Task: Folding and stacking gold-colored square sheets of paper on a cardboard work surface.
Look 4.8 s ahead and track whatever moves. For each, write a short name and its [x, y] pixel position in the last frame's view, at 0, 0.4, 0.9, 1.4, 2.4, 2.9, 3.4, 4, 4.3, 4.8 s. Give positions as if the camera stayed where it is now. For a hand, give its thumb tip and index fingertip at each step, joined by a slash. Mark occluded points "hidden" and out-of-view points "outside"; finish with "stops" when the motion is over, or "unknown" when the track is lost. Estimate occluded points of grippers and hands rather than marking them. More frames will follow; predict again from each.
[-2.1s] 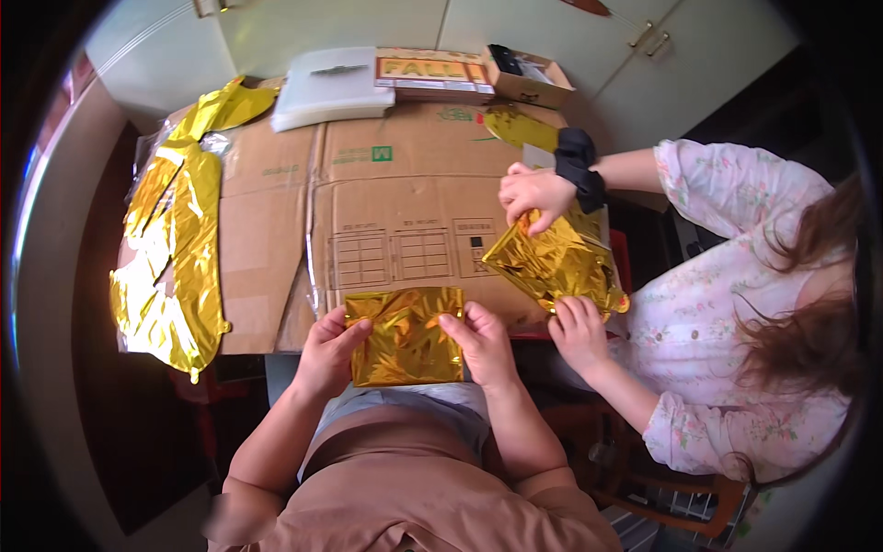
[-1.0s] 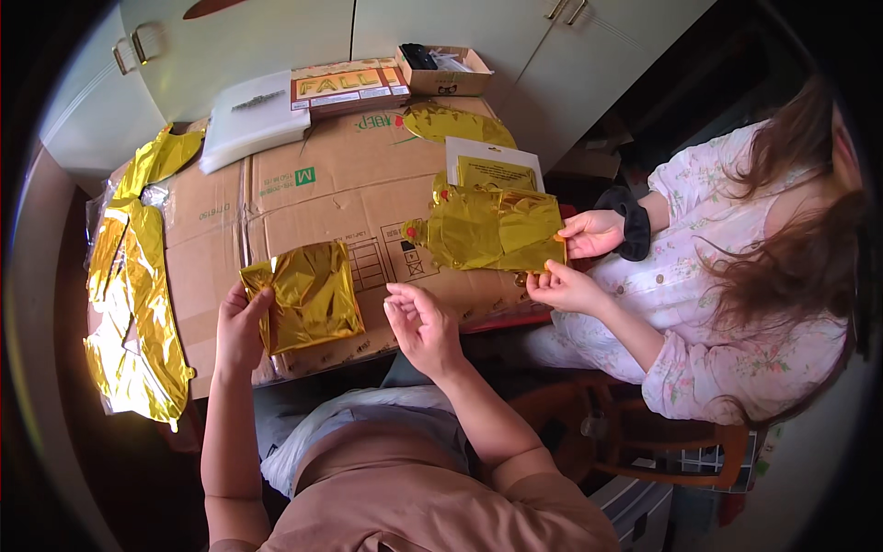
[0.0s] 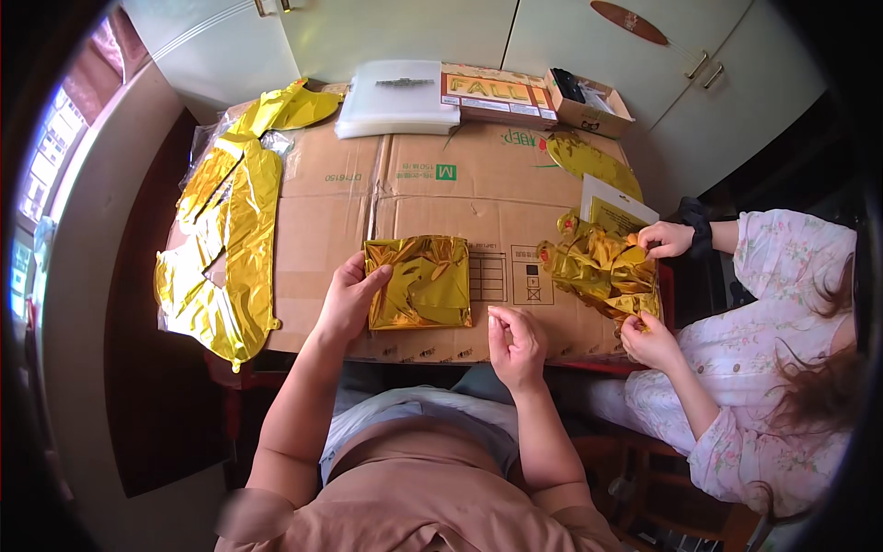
left hand: [389, 264]/[395, 254] [388, 267]/[394, 257] [387, 268]/[395, 262] [377, 270]/[386, 255] stops
right hand: [493, 318]/[493, 310] [490, 319]/[491, 308] [472, 327]/[475, 306] [468, 322]/[477, 304] [472, 317]/[476, 306] [473, 316]/[477, 306] unknown

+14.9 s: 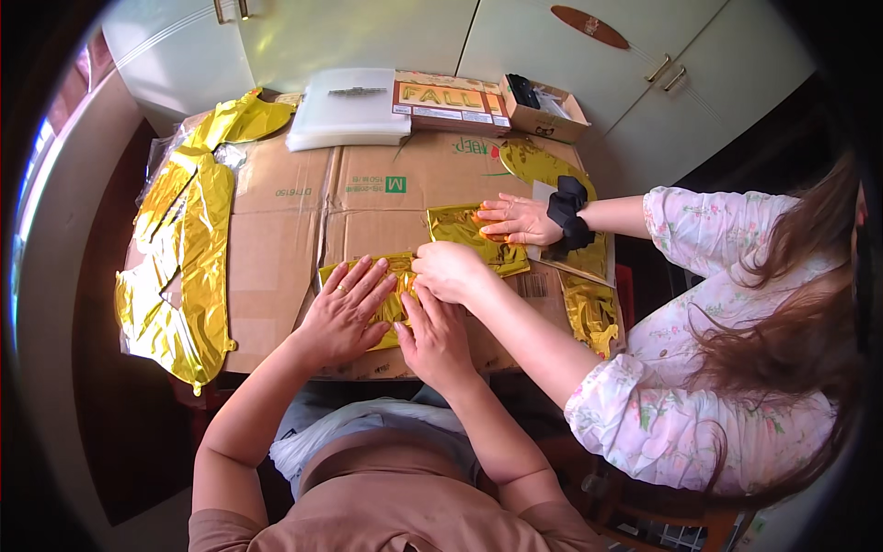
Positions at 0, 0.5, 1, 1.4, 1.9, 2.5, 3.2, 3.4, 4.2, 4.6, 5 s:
folded gold foil sheet: [373, 299] [373, 300] [372, 299] [374, 303] [369, 304] [325, 270] [305, 259] stops
left hand: [384, 325]/[392, 276] [377, 328]/[386, 277] [379, 327]/[389, 276] [379, 325]/[389, 273] [340, 282]/[333, 254] [301, 245]/[297, 233] [425, 308]/[424, 283] [438, 308]/[437, 284] [428, 299]/[425, 274] [413, 289]/[416, 257] [420, 295]/[424, 259]
right hand: [399, 326]/[406, 294] [355, 317]/[374, 267] [346, 317]/[372, 256] [373, 382]/[390, 335] [395, 380]/[400, 347] [389, 370]/[394, 334] [473, 332]/[474, 310] [499, 326]/[501, 306] [477, 239]/[486, 213] [479, 248]/[484, 222] [480, 249]/[484, 223]

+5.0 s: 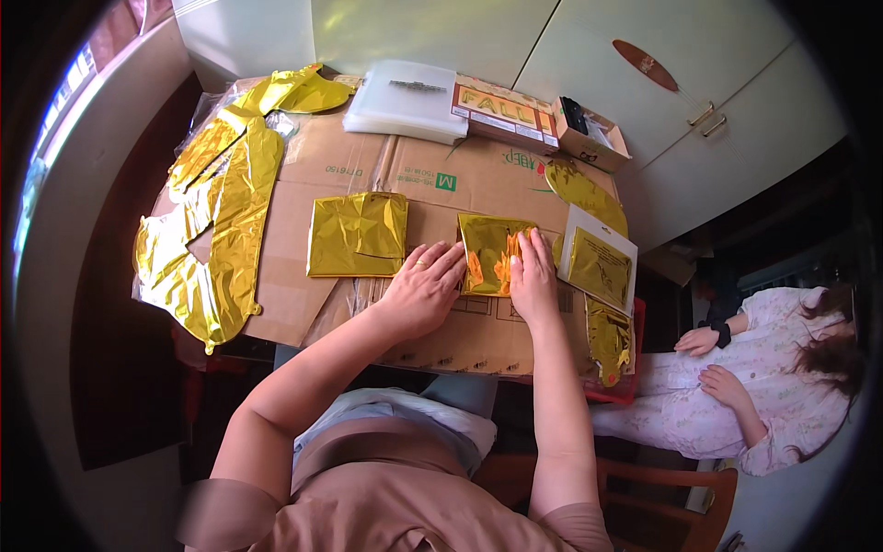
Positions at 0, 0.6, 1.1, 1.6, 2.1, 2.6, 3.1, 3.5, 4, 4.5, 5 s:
left hand: [454, 292]/[464, 258] [455, 294]/[462, 259] [455, 297]/[463, 257] [445, 312]/[459, 275] [445, 315]/[461, 277] [443, 297]/[460, 253] [450, 324]/[467, 281] [455, 307]/[453, 268] [455, 302]/[457, 267] [461, 298]/[469, 254] [497, 267]/[495, 226]

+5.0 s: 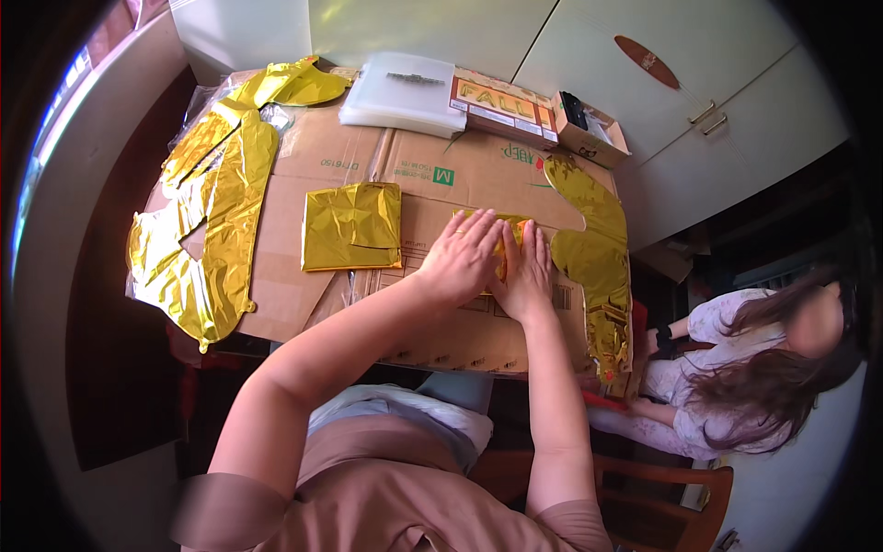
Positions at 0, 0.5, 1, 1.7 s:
left hand: [493, 263]/[492, 221] [494, 268]/[478, 218] [486, 270]/[475, 219] [481, 257]/[471, 201]
right hand: [481, 268]/[508, 221] [501, 253]/[515, 221] [480, 247]/[505, 213] [489, 241]/[516, 211]

